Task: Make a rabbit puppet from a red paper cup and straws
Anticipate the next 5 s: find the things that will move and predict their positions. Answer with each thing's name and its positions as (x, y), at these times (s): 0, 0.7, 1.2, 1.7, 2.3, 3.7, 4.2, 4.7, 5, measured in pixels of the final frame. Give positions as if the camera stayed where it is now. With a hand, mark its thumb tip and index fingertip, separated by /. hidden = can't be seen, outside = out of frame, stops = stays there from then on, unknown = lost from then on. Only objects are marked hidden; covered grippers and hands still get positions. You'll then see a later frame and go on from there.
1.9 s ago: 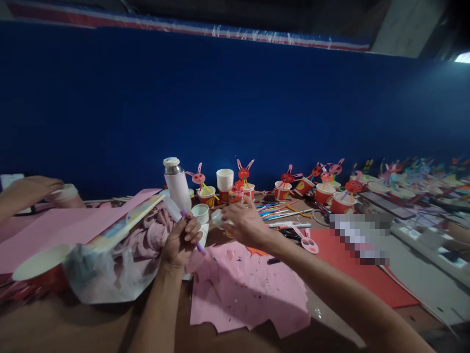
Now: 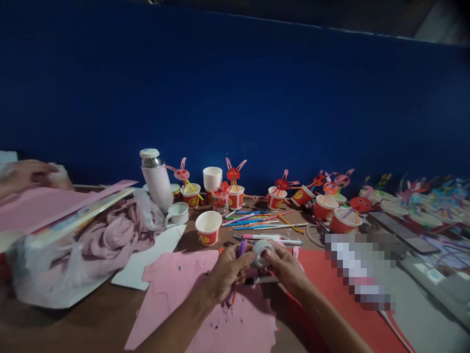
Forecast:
left hand: (256, 252)/(254, 252) (246, 241)/(242, 246) (250, 245)/(244, 248) (250, 246)/(240, 256) (253, 246)/(240, 259) (259, 256)/(252, 256) (257, 251)/(249, 256) (252, 257)/(242, 261) (252, 257)/(246, 258)
right hand: (266, 251)/(258, 250) (273, 244)/(265, 238) (270, 250)/(266, 247) (275, 248)/(271, 249) (273, 255)/(268, 255) (264, 248)/(257, 255) stops

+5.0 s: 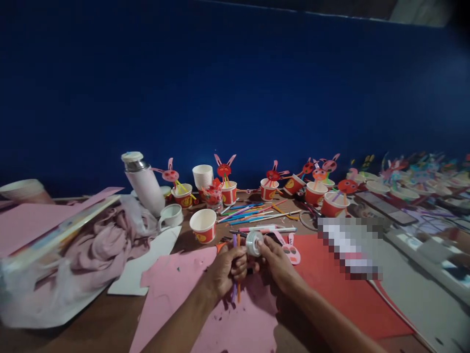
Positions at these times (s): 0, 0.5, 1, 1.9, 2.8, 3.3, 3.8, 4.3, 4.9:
bunch of purple and orange straws: (236, 268) (236, 268) (237, 269) (233, 269) (232, 277) (233, 278) (237, 278) (238, 277) (232, 278)
roll of clear tape: (254, 243) (253, 245) (254, 246) (255, 248) (252, 253) (255, 254) (258, 257) (257, 255) (254, 258)
left hand: (248, 248)/(243, 250) (250, 249)/(242, 253) (246, 248)/(240, 252) (246, 244)/(242, 248) (244, 249)/(242, 254) (246, 252)/(244, 255) (256, 252)/(252, 255) (250, 252)/(252, 262) (253, 245)/(250, 256)
right hand: (256, 240)/(254, 246) (254, 242)/(252, 251) (256, 242)/(255, 246) (258, 251)/(256, 246) (256, 254)/(249, 250) (265, 258)/(258, 253) (258, 256)/(259, 255) (266, 259)/(259, 253) (255, 259)/(247, 252)

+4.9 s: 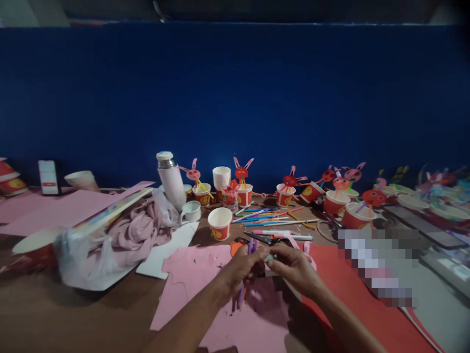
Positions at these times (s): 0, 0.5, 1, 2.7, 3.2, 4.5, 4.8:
left hand: (267, 245)/(263, 256) (268, 244)/(267, 253) (265, 242)/(262, 253) (274, 250)/(263, 262) (263, 239)/(260, 253) stops
right hand: (269, 259)/(261, 251) (274, 258)/(270, 253) (281, 257)/(270, 244) (276, 257)/(278, 259) (276, 258)/(271, 251) (278, 258)/(278, 264) (276, 251)/(279, 260)

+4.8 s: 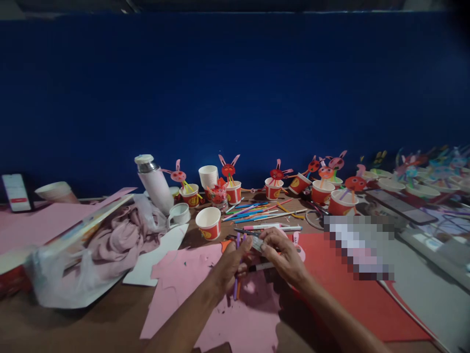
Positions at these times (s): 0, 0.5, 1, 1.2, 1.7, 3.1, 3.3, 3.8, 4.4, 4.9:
roll of clear tape: (258, 244) (255, 250) (258, 251) (259, 252) (262, 253) (257, 247) stops
left hand: (252, 235)/(249, 246) (246, 233)/(249, 251) (257, 242)/(255, 246) (252, 237)/(247, 248) (262, 247)/(255, 256) (252, 237)/(246, 248) (255, 240)/(250, 249) (253, 239)/(248, 248) (252, 239)/(248, 247) (254, 243)/(252, 249)
right hand: (262, 245)/(266, 253) (263, 255)/(259, 255) (262, 252)/(263, 256) (265, 252)/(260, 255) (262, 254)/(267, 260) (266, 256)/(259, 253) (261, 252)/(262, 253) (263, 254)/(260, 253) stops

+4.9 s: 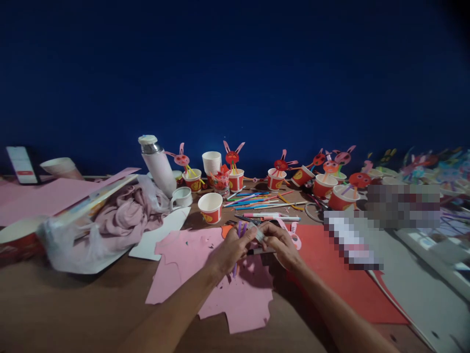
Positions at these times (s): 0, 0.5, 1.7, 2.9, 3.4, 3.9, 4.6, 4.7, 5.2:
bunch of purple and orange straws: (238, 249) (239, 253) (239, 253) (239, 253) (240, 254) (235, 237) (246, 242) (247, 242) (238, 234)
roll of clear tape: (258, 235) (259, 235) (259, 236) (259, 235) (260, 234) (261, 219) (262, 233) (262, 232) (257, 227)
left hand: (254, 229)/(252, 235) (255, 224)/(251, 236) (255, 224)/(254, 238) (255, 223)/(253, 237) (256, 225)/(251, 237) (255, 224)/(252, 222) (251, 237)/(256, 235) (251, 237)/(255, 237) (247, 229)/(250, 231)
right hand: (265, 240)/(261, 241) (262, 238)/(261, 241) (265, 238)/(264, 242) (261, 240)/(262, 241) (258, 236)/(262, 240) (263, 228)/(262, 225) (259, 234)/(258, 233) stops

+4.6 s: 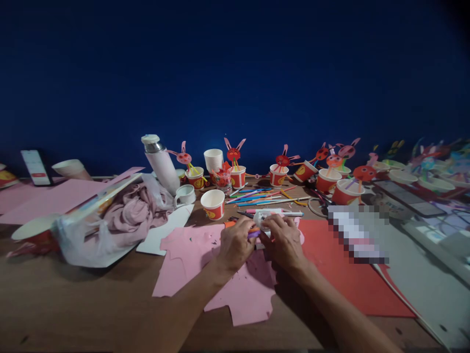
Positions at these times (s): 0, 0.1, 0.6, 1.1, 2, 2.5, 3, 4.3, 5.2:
bunch of purple and orange straws: (248, 236) (249, 237) (240, 229) (245, 232) (247, 237) (249, 236) (241, 229) (238, 231) (240, 240)
left hand: (253, 232)/(258, 230) (253, 232)/(257, 232) (249, 224)/(252, 225) (253, 229)/(259, 226) (252, 230)/(257, 222) (250, 232)/(254, 234) (250, 225)/(254, 223) (248, 231)/(249, 231) (248, 223)/(246, 225)
right hand: (261, 228)/(260, 227) (261, 229)/(259, 228) (259, 229)/(259, 228) (260, 230)/(260, 231) (260, 229)/(260, 230) (262, 230)/(258, 230) (260, 229)/(262, 230) (264, 234)/(261, 232) (272, 216)/(267, 209)

